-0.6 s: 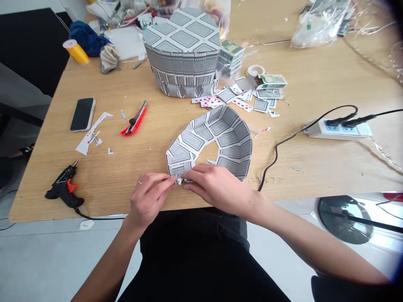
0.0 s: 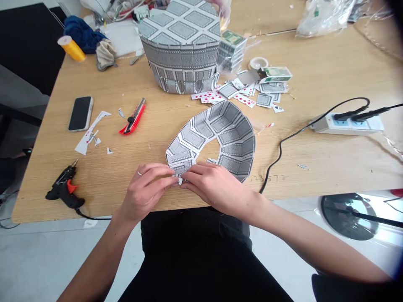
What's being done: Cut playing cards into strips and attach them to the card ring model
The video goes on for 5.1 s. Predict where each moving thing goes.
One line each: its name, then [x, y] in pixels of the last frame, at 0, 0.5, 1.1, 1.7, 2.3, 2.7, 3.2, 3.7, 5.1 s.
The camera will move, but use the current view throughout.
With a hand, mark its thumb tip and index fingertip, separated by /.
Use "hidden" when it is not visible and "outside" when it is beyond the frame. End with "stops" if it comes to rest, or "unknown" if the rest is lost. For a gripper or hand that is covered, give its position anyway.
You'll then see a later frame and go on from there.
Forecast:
playing-card ring model: [212, 145] [212, 145] [213, 145] [213, 144] [213, 145] [214, 145] [213, 145] [208, 149] [197, 164]
left hand: [171, 182]/[180, 180] [171, 180]/[180, 182] [171, 179]/[181, 182] [173, 180]/[173, 179] [174, 180]/[176, 181] [176, 180]/[176, 174] [172, 178]/[172, 174] [171, 180]/[169, 180] [171, 183]/[167, 181]
right hand: [182, 185]/[188, 185] [180, 186]/[181, 184] [181, 186]/[183, 185] [182, 185]/[184, 185] [187, 185]/[185, 186] [183, 185]/[183, 184] [182, 182]/[186, 185] [174, 177]/[178, 184] [164, 175]/[177, 181]

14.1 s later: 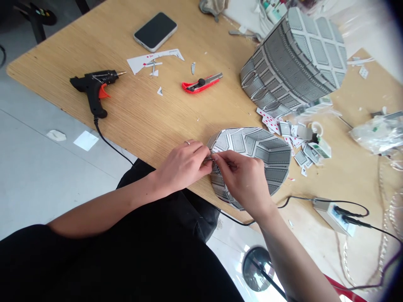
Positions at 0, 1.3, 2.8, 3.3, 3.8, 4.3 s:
playing-card ring model: [249, 166] [248, 164] [250, 164] [257, 162] [260, 164] [260, 164]
left hand: [210, 158]/[206, 161] [203, 160]/[200, 161] [209, 159]/[208, 159] [212, 160]/[212, 162] [202, 156]/[202, 154] [198, 147]/[183, 160]
right hand: [214, 156]/[212, 163] [214, 157]/[212, 164] [218, 182]/[220, 171] [232, 181]/[222, 170] [242, 191]/[245, 177] [298, 199]/[297, 196]

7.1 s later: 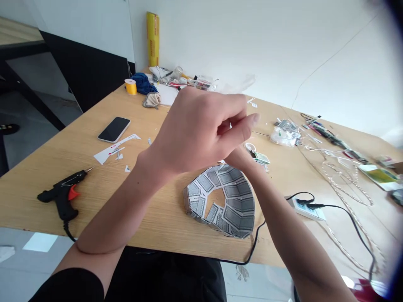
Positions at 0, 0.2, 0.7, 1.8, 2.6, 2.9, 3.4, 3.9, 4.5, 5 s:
red-suit playing card with gray back: hidden [245, 131] [288, 146] [210, 177] [254, 150] [257, 152] [261, 148] [271, 147] [274, 146] [276, 145]
left hand: [252, 115]/[226, 136] [244, 123]/[240, 121] [296, 147]/[280, 149] [216, 168]/[212, 173] [254, 142]/[267, 142] [262, 145]/[276, 136] [265, 144]/[278, 137] [270, 146]/[294, 138] [271, 144]/[293, 145] [276, 146]/[285, 140]
right hand: [213, 142]/[215, 143] [242, 138]/[245, 134] [270, 153]/[270, 146] [219, 175]/[212, 172] [258, 147]/[269, 134] [263, 149]/[275, 136] [265, 148]/[280, 136] [268, 152]/[288, 137] [274, 151]/[286, 140] [278, 150]/[284, 145]

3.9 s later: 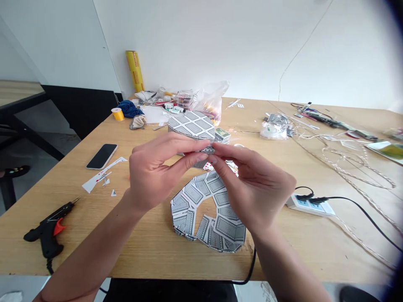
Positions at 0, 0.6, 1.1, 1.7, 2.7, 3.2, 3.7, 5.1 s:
red-suit playing card with gray back: [205, 156] [207, 155] [208, 153] [211, 154] [204, 156] [201, 160] [197, 158] [191, 161]
left hand: [205, 155]/[215, 146] [204, 153]/[218, 152] [207, 154]/[212, 149] [211, 155]/[213, 156] [206, 150]/[206, 152] [199, 153]/[199, 160] [199, 150]/[198, 158] [196, 146]/[193, 158]
right hand: [211, 160]/[215, 145] [218, 158]/[210, 149] [219, 157]/[210, 153] [222, 155]/[215, 157] [210, 155]/[209, 152] [208, 157]/[203, 160] [203, 155]/[203, 166] [203, 154]/[202, 167]

